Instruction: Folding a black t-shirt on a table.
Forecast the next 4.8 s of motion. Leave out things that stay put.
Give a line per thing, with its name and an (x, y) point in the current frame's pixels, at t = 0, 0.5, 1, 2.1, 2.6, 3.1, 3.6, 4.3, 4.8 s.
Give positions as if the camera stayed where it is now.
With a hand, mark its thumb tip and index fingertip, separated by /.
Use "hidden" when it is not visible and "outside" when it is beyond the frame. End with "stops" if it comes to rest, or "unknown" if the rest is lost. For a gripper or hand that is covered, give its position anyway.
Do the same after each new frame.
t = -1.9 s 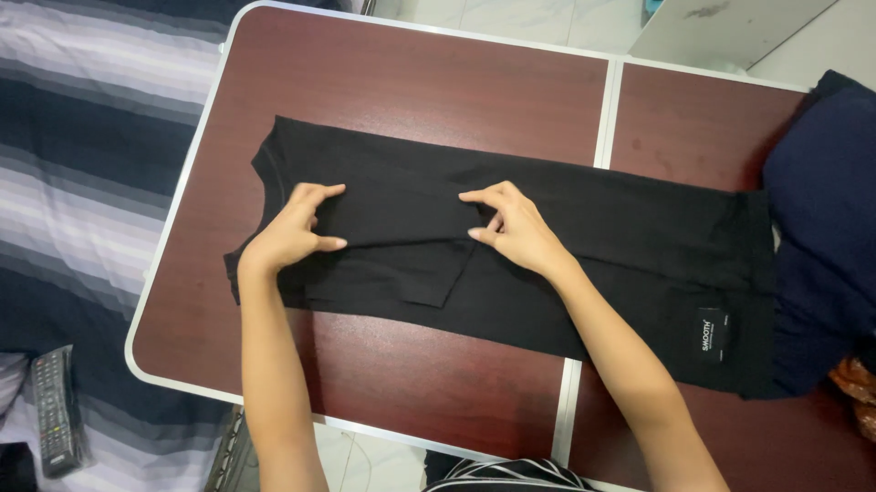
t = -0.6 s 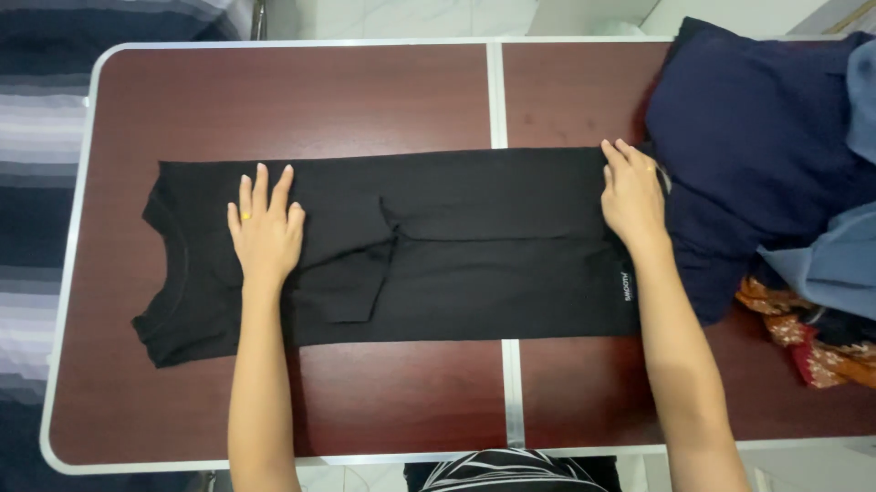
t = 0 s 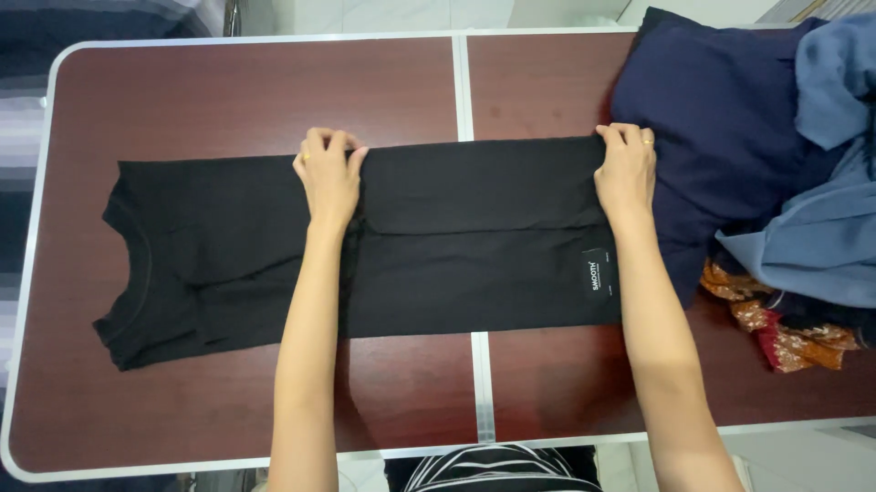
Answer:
left hand: (364, 150)/(355, 145) (356, 147)/(350, 144) (527, 212)/(524, 197) (552, 219)/(547, 214) (550, 226)/(544, 224) (482, 200)/(449, 148) (440, 175)/(407, 138) (576, 249)/(581, 202) (580, 180)/(578, 182)
right hand: (612, 153)/(600, 130) (612, 159)/(600, 129) (614, 158)/(599, 128) (622, 219)/(620, 212) (611, 198)/(604, 194) (542, 180)/(579, 134) (564, 169)/(581, 130) (610, 196)/(611, 171) (605, 235)/(606, 230)

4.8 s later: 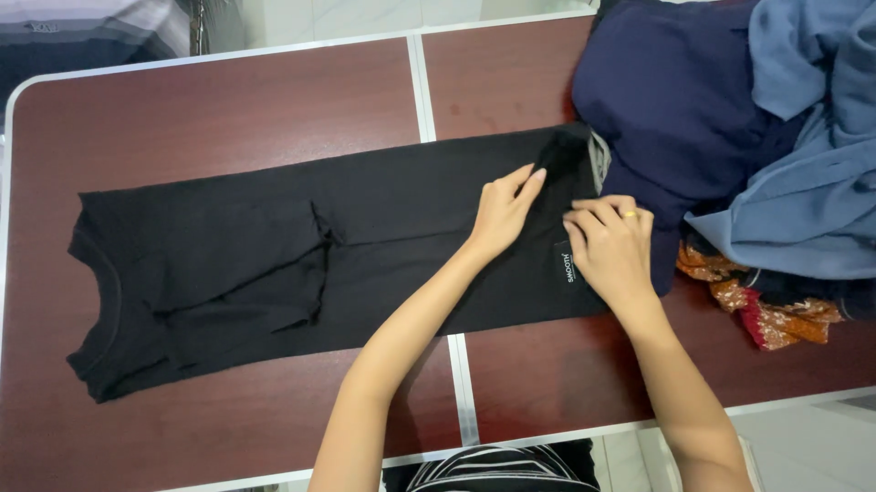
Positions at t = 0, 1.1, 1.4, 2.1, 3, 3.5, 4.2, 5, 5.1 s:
black t-shirt: (350, 250) (348, 254) (352, 251) (348, 258) (285, 270) (279, 272) (283, 268) (354, 245) (378, 238)
left hand: (541, 172)/(541, 175) (569, 225)/(583, 191) (564, 214)/(571, 190) (506, 190)/(515, 150) (316, 238)/(268, 174) (335, 251)/(317, 180) (325, 242)/(305, 178) (401, 219)/(381, 155) (427, 212)/(408, 146)
right hand: (570, 226)/(571, 221) (574, 223)/(600, 188) (572, 220)/(588, 170) (516, 225)/(522, 147) (336, 251)/(310, 198) (394, 213)/(387, 185) (411, 232)/(412, 188) (485, 230)/(483, 154) (508, 226)/(507, 149)

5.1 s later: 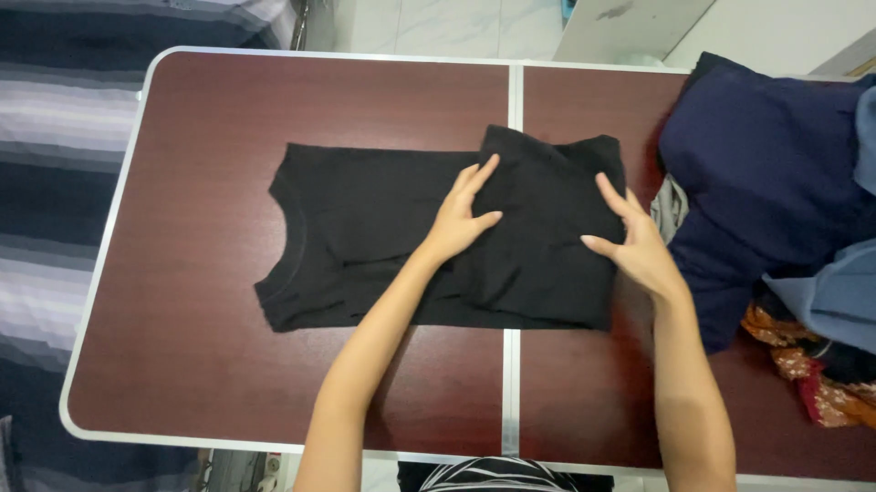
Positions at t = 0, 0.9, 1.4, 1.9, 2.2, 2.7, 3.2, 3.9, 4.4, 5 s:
black t-shirt: (446, 235) (509, 228) (507, 228) (480, 219) (453, 229) (451, 230) (511, 227) stops
left hand: (499, 218)/(496, 153) (565, 226)/(578, 166) (554, 227)/(564, 153) (415, 229)/(413, 136) (357, 247)/(357, 181) (366, 241)/(360, 175) (429, 243)/(420, 176) (414, 199)/(407, 166) (412, 199)/(407, 162) (602, 207)/(591, 162)
right hand: (581, 245)/(595, 172) (607, 231)/(623, 186) (600, 229)/(618, 183) (584, 227)/(601, 176) (559, 235)/(572, 187) (559, 219)/(569, 184) (616, 219)/(629, 177) (570, 178)/(585, 150) (530, 200)/(552, 159) (543, 180)/(556, 143)

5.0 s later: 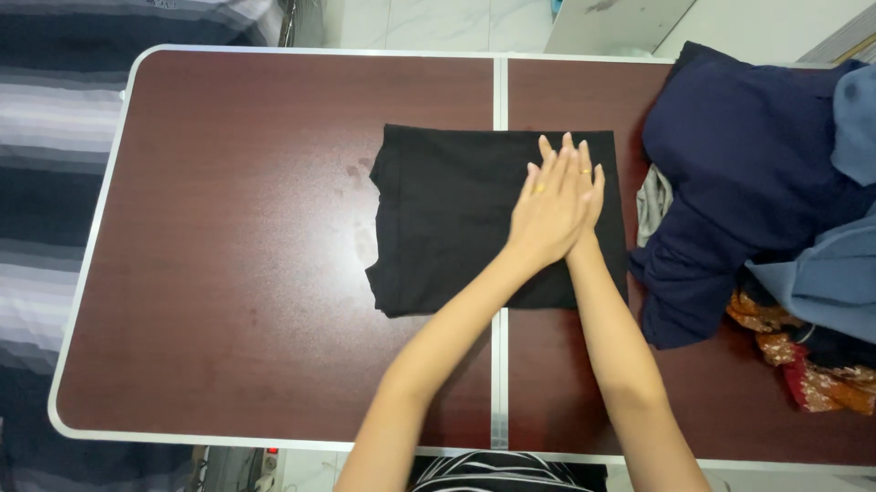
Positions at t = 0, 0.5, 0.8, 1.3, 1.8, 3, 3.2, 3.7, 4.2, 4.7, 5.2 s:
black t-shirt: (498, 220) (498, 220) (498, 220) (498, 220) (498, 220) (498, 220) (498, 220) (498, 207) (503, 155) (530, 64) (507, 199)
left hand: (587, 198)/(574, 154) (536, 170)/(507, 134) (467, 156)/(437, 123) (441, 149)/(408, 122) (582, 193)/(591, 162) (427, 200)/(386, 163) (406, 178)/(368, 146) (406, 169)/(400, 147) (412, 122)/(410, 107) (398, 57)/(391, 43) (404, 241)/(411, 218)
right hand: (529, 173)/(541, 136) (540, 173)/(556, 136) (552, 166)/(572, 135) (567, 173)/(589, 143) (554, 223)/(585, 182) (563, 204)/(599, 166) (588, 172)/(624, 143) (586, 173)/(593, 163) (590, 122)/(595, 101) (653, 93)/(684, 55) (616, 241)/(613, 220)

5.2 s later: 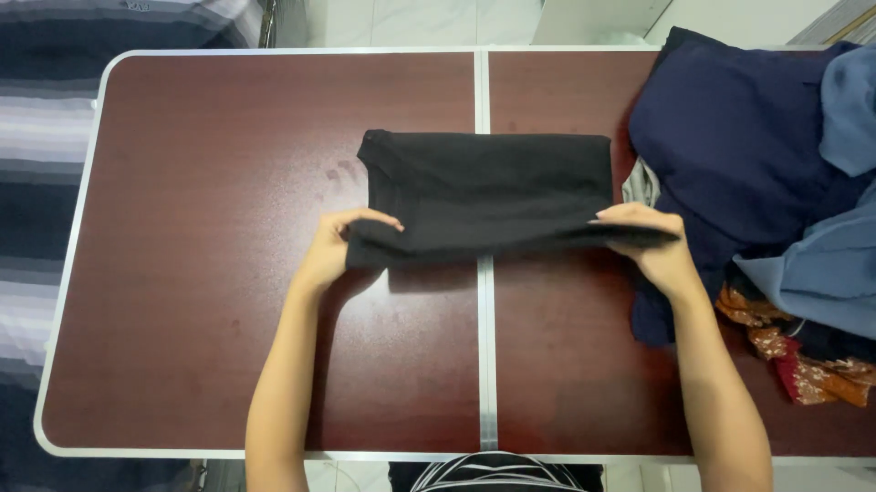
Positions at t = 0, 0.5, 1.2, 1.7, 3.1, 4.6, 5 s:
black t-shirt: (493, 202) (487, 234) (488, 235) (492, 235) (484, 231) stops
left hand: (389, 249)/(395, 226) (371, 302)/(384, 291) (374, 141)/(362, 130) (398, 145)/(379, 137) (425, 156)/(396, 125) (546, 179)/(537, 136) (532, 184)/(505, 147)
right hand: (606, 241)/(602, 220) (606, 295)/(588, 286) (585, 176)/(581, 151) (589, 139)/(595, 134) (548, 172)/(577, 135) (548, 176)/(566, 131) (544, 177)/(563, 138)

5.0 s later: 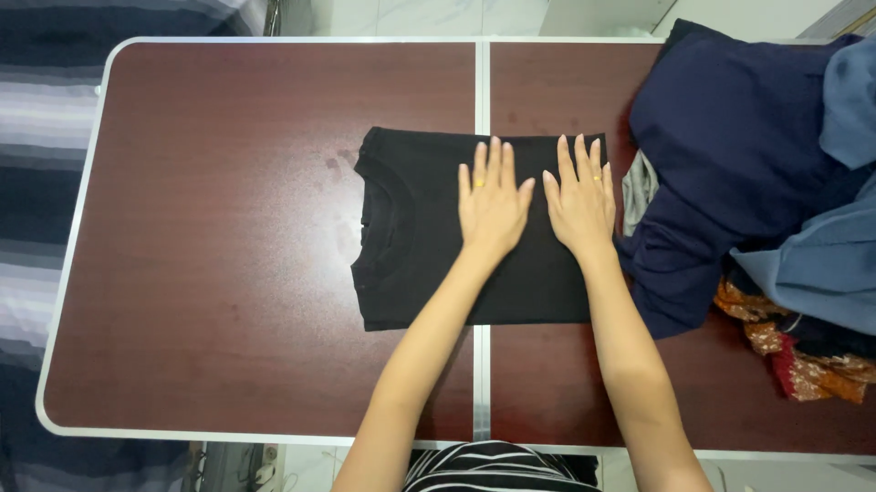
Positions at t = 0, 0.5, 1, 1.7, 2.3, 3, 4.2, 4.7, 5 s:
left hand: (532, 183)/(506, 145) (419, 178)/(386, 147) (375, 300)/(357, 256) (364, 314)/(347, 281) (365, 327)/(364, 274) (366, 336)/(373, 316) (431, 151)/(396, 124) (380, 127)/(373, 138) (376, 128)/(371, 139)
right hand: (545, 176)/(565, 137) (545, 176)/(564, 139) (544, 176)/(564, 139) (546, 178)/(562, 141) (568, 328)/(572, 316) (574, 328)/(580, 322) (536, 182)/(559, 145) stops

